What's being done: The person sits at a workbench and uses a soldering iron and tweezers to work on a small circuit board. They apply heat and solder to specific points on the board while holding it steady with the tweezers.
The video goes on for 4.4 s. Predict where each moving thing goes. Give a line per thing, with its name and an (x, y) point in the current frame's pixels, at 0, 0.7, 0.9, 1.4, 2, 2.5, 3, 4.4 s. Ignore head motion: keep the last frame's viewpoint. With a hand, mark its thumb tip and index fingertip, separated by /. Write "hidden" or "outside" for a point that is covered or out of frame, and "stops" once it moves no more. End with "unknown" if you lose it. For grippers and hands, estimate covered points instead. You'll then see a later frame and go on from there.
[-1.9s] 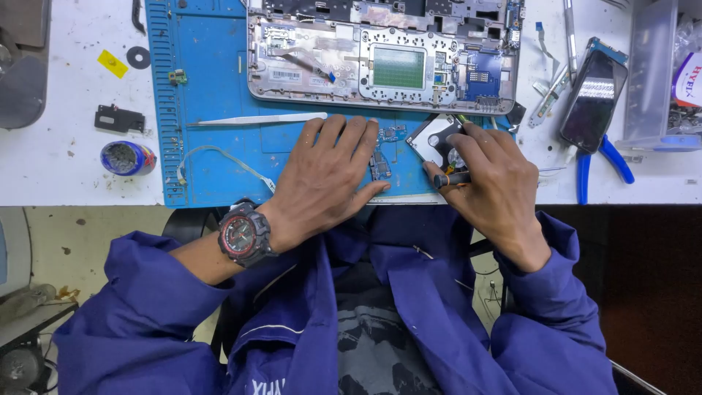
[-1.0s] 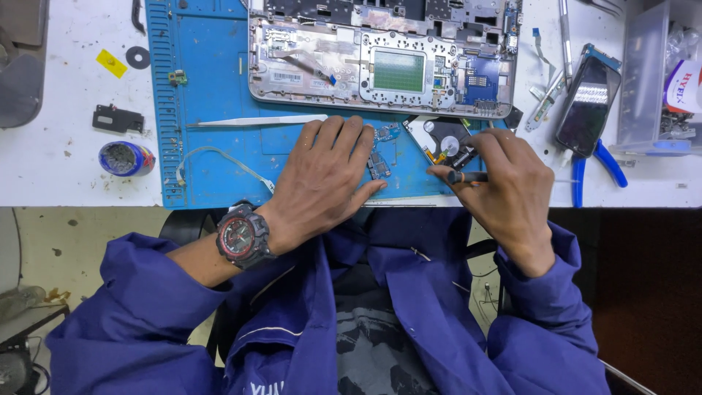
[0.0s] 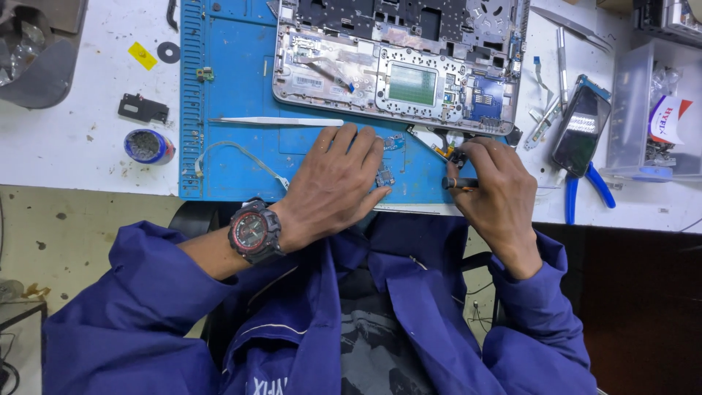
silver metal tweezers: (279, 121) (279, 121) (279, 121) (257, 123) (275, 124) (362, 146) (355, 200) (322, 169)
orange and black screwdriver: (469, 182) (487, 175) (454, 183) (452, 182) (442, 176) (457, 174) (464, 176) (464, 176)
left hand: (387, 186)/(376, 142) (390, 194)/(389, 146) (373, 175)/(371, 133) (305, 118)/(305, 117) (286, 120)/(292, 138) (348, 141)/(366, 125) (357, 215)/(366, 227) (343, 198)/(341, 201)
right hand: (453, 162)/(461, 149) (474, 172)/(471, 155) (458, 193)/(447, 179) (464, 191)/(450, 172) (452, 193)/(441, 169) (469, 183)/(462, 163) (384, 119)/(375, 87) outside

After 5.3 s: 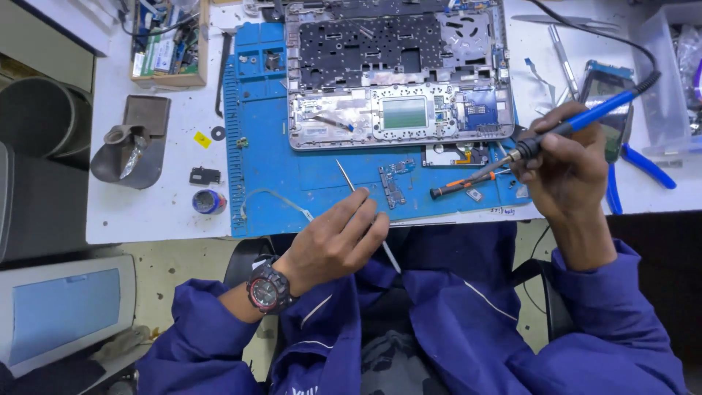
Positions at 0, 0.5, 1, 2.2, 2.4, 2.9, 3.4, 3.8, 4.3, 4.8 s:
silver metal tweezers: (367, 214) (358, 182) (357, 186) (324, 199) (317, 199) (307, 185) (305, 183) stops
blue-handled soldering iron: (554, 134) (532, 138) (533, 139) (407, 184) (396, 189) (383, 174) (381, 172) stops
left hand: (382, 217)/(381, 218) (400, 214)/(376, 170) (395, 212)/(374, 172) (384, 197)/(396, 177) (378, 190)/(390, 177) (370, 170)/(381, 164) stops
right hand: (540, 140)/(544, 132) (512, 139)/(514, 134) (512, 142)/(512, 136) (400, 201)/(390, 166) (417, 215)/(407, 166) (632, 169)/(620, 126) (653, 135)/(646, 90) (640, 149)/(610, 116) (644, 135)/(620, 98) (635, 140)/(605, 107)

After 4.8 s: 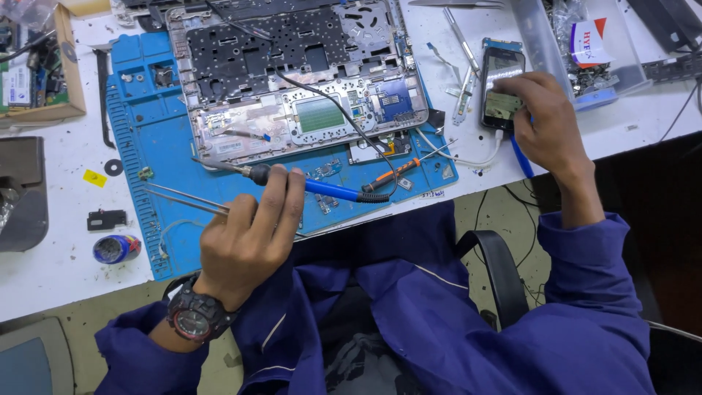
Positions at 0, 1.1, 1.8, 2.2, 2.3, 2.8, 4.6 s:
blue-handled soldering iron: (294, 181) (291, 180) (283, 183) (282, 185) (283, 184) (288, 182) (406, 77)
left hand: (283, 181)/(295, 172) (280, 182)/(294, 173) (289, 184)/(289, 174) (288, 185)/(289, 175) (283, 186)/(290, 176) (284, 183)/(299, 174) (127, 211)/(85, 210)
right hand: (528, 110)/(498, 84) (508, 76)/(526, 53) (480, 82)/(524, 50) (480, 77)/(523, 49) (487, 77)/(517, 63) (535, 380)/outside (449, 122)/(411, 107)

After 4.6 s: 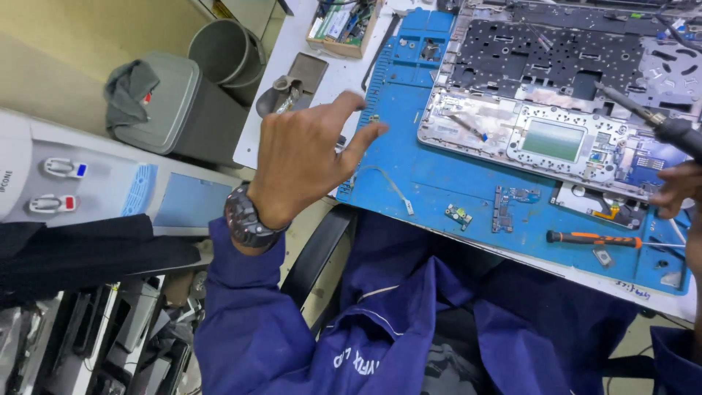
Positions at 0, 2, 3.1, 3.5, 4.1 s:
blue-handled soldering iron: (682, 136) outside (674, 172) stops
right hand: outside/(663, 173) outside/(700, 178) outside/(691, 167) stops

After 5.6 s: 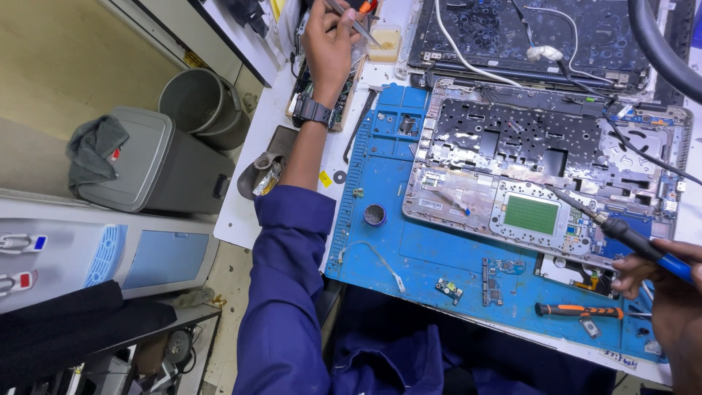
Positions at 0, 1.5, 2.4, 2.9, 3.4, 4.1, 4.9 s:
silver metal tweezers: (354, 23) (429, 167) (469, 245) (471, 242) (471, 242) (471, 243) (470, 261)
blue-handled soldering iron: (644, 246) (686, 308) (614, 293) (610, 296) (605, 296) (602, 297) (620, 289)
left hand: (351, 12)/(348, 10) (418, 147)/(410, 161) (478, 256)/(484, 249) (480, 253)/(481, 246) (480, 252)/(483, 246) (482, 251)/(481, 245) (480, 273)/(482, 266)
right hand: (697, 265)/(658, 240) (690, 300)/(687, 296) (593, 286)/(609, 280) (588, 289)/(599, 284) (586, 289)/(595, 282) (583, 290)/(592, 284) (605, 287)/(633, 282)

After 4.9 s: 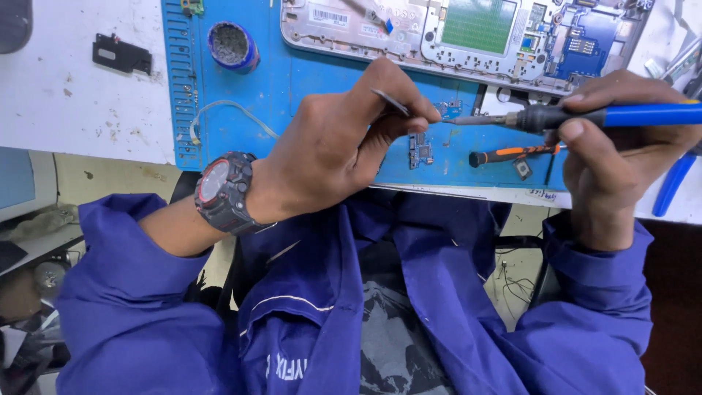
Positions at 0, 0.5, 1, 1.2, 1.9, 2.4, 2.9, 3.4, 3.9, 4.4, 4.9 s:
silver metal tweezers: (399, 108) (443, 211) (397, 107) (389, 90) (392, 80) (390, 77) (392, 77) (391, 79) (390, 78) (390, 77) (384, 74)
blue-handled soldering iron: (581, 117) (605, 90) (585, 95) (575, 103) (569, 104) (568, 104) (566, 105) (563, 106) stops
left hand: (416, 124)/(420, 111) (464, 229)/(463, 225) (404, 108)/(431, 101) (392, 96)/(428, 90) (397, 90)/(426, 82) (399, 89)/(424, 83) (404, 92)/(426, 84) (396, 92)/(425, 84) (406, 91)/(425, 84) (411, 89)/(422, 82) (403, 85)/(418, 78)
right hand: (564, 119)/(598, 106) (588, 86)/(599, 75) (572, 91)/(579, 79) (557, 106)/(569, 86) (546, 106)/(553, 87) (548, 105)/(555, 88) (545, 106)/(552, 90) (541, 108)/(550, 93) stops

